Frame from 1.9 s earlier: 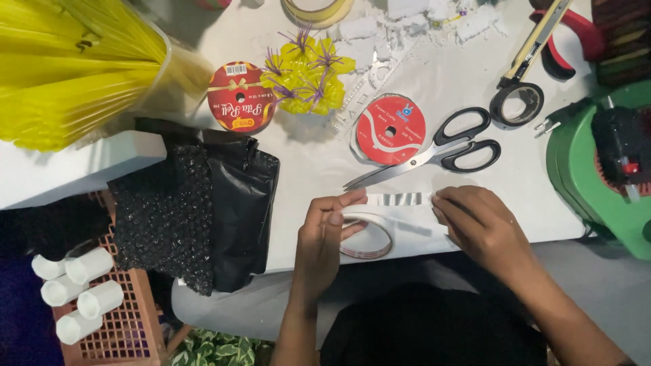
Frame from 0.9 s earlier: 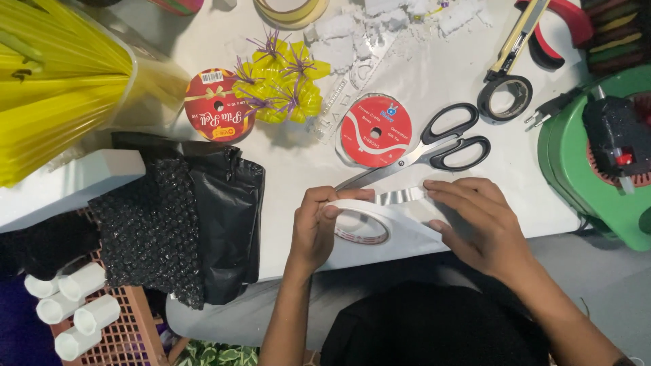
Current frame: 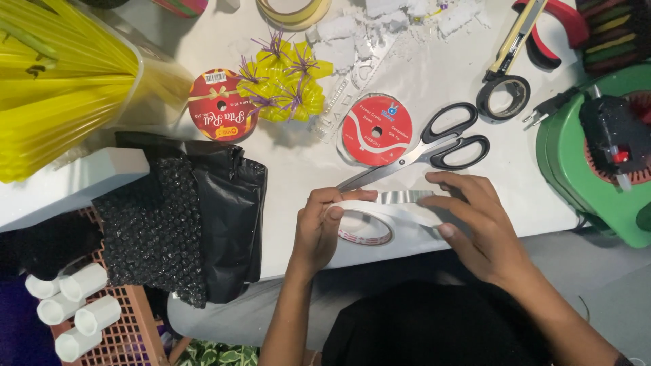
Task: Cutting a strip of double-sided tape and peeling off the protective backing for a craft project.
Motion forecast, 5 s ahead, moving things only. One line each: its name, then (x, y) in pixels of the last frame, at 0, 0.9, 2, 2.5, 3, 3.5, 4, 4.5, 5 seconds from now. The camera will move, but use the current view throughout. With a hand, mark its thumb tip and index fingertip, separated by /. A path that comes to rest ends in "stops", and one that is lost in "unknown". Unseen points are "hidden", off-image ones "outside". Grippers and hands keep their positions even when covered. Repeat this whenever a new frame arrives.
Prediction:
white double-sided tape roll: (363, 225) (363, 225) (365, 260) (316, 219) (324, 215) stops
shiny silver ribbon strip: (404, 196) (381, 196) (391, 216) (445, 224) (420, 226) (429, 196) (408, 187) (410, 178) (397, 191)
left hand: (333, 207)/(342, 203) (326, 224)/(331, 215) (366, 283)/(353, 268) (345, 231)/(334, 218) (373, 213)/(382, 193) (436, 207)/(455, 171) (432, 214)/(446, 177) (394, 165)/(420, 172) (425, 176)/(436, 179)
right hand: (438, 219)/(423, 198) (427, 209)/(423, 193) (441, 186)/(443, 194) (465, 171)/(479, 189) (441, 212)/(451, 209) (448, 199)/(456, 192) (445, 207)/(450, 198) (437, 186)/(445, 192) (437, 192)/(446, 194)

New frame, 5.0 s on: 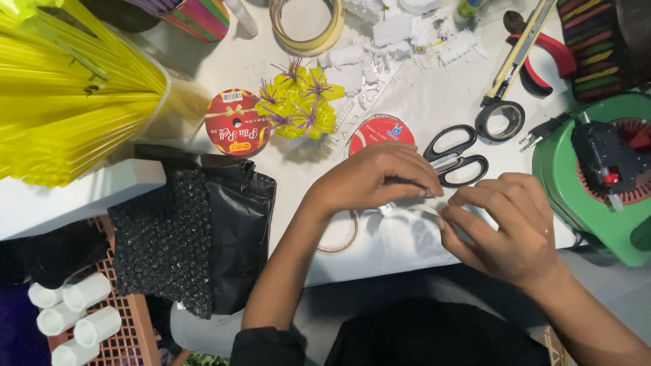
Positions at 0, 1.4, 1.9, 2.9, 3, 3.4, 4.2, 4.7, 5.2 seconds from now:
shiny silver ribbon strip: (403, 206) (467, 102) (430, 256) (466, 306) (465, 307) (462, 236) (469, 267) (419, 317) (424, 269)
black-handled scissors: (426, 168) (426, 168) (426, 168) (426, 168) (426, 168) (426, 168) (426, 168) (426, 168) (461, 188)
left hand: (430, 193)/(440, 196) (436, 77)/(416, 61) (419, 206)/(406, 192) (462, 246)/(444, 217) (463, 245)/(444, 218) (448, 238)/(446, 239) (442, 306)/(443, 312) (405, 267)/(386, 279) (436, 287)/(420, 279)
right hand: (441, 208)/(450, 210) (433, 235)/(437, 239) (456, 230)/(462, 214) (472, 240)/(467, 229) (486, 236)/(472, 225) (465, 261)/(474, 241) (478, 284)/(498, 277) (464, 184)/(451, 150) (527, 195)/(495, 163)

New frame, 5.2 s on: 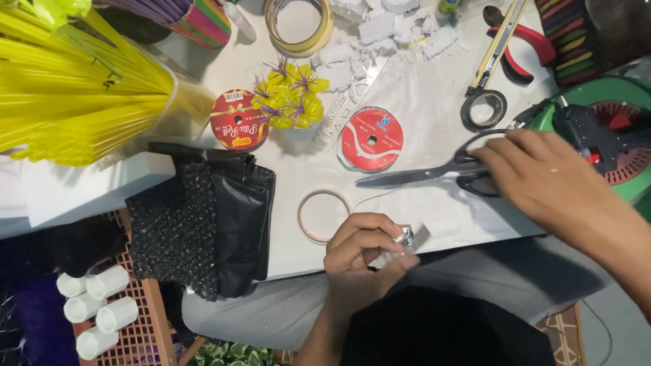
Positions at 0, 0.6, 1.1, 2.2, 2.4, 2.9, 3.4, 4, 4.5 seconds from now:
shiny silver ribbon strip: (405, 240) (389, 241) (396, 242) (398, 246) (399, 246) (395, 242) (388, 230) (389, 241) (417, 290)
black-handled scissors: (448, 171) (566, 232) (455, 261) (450, 259) (449, 258) (447, 257) (475, 205) (463, 159) (451, 154)
left hand: (416, 256)/(401, 249) (408, 230)/(403, 227) (423, 231)/(405, 226) (434, 235)/(410, 227) (434, 235)/(411, 228) (430, 230)/(408, 222) (412, 218)/(396, 212) (414, 232)/(397, 225) (415, 265)/(409, 248)
right hand: (513, 176)/(480, 146) (544, 279)/(534, 241) (470, 318)/(458, 307) (464, 314)/(456, 311) (464, 313)/(459, 312) (458, 307)/(455, 307) (452, 246)/(488, 231) (479, 195)/(499, 174) (420, 272)/(409, 258)

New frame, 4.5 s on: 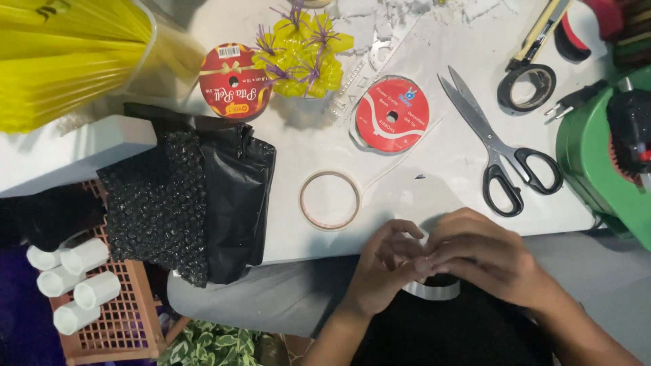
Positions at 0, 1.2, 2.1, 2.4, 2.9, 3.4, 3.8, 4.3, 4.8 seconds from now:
shiny silver ribbon strip: (431, 291) (357, 257) (440, 262) (437, 252) (431, 244) (439, 246) (439, 248) (443, 243) (443, 241)
left hand: (429, 261)/(421, 240) (364, 218)/(360, 212) (413, 189)/(420, 182) (419, 193)/(429, 179) stops
right hand: (438, 272)/(427, 257) (447, 126)/(444, 119) (483, 212)/(449, 215) (458, 203)/(446, 196) (443, 196)/(447, 187) (449, 191)/(450, 185) (441, 190)/(446, 186) (440, 185)/(442, 185) (435, 186)/(439, 186)

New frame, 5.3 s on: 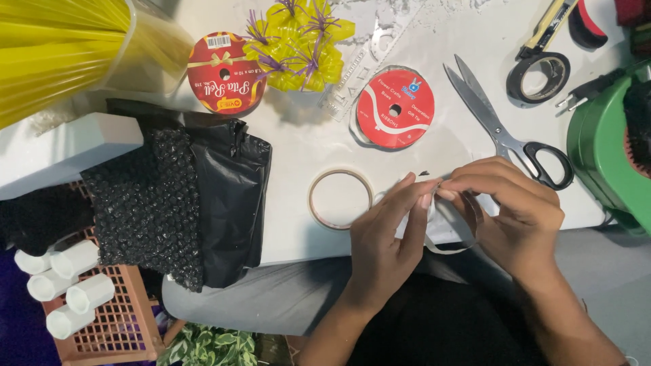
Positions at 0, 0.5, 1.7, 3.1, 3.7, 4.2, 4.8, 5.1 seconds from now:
left hand: (422, 201)/(431, 185) (425, 202)/(434, 189) (418, 198)/(425, 189) (424, 202)/(430, 188) (414, 196)/(418, 183) (419, 199)/(430, 191) stops
right hand: (442, 185)/(444, 188) (440, 196)/(461, 175) (445, 194)/(455, 183) (438, 191)/(455, 178) (440, 197)/(453, 185) (435, 195)/(451, 179) (434, 191)/(452, 175) (435, 193)/(443, 175)

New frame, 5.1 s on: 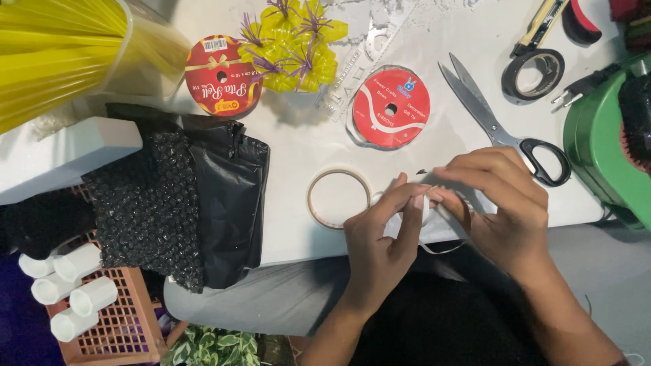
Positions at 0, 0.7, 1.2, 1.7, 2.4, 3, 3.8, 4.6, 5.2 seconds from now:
shiny silver ribbon strip: (442, 249) (442, 250) (428, 263) (412, 267) (410, 230) (384, 253) (412, 225) (400, 229) (391, 191)
left hand: (417, 200)/(427, 190) (418, 198)/(422, 184) (400, 205)/(417, 198) (414, 219)/(428, 203) (398, 225)/(413, 218) (358, 226)/(357, 225) (380, 212)/(373, 227) (348, 214)/(343, 209) (345, 188)/(332, 175)
right hand: (431, 191)/(438, 173) (435, 187)/(437, 185) (412, 239)/(428, 192) (385, 234)/(417, 180) (367, 212)/(364, 194) (410, 203)/(406, 183) (481, 188)/(478, 166) (457, 177)/(453, 160) (469, 178)/(457, 163)

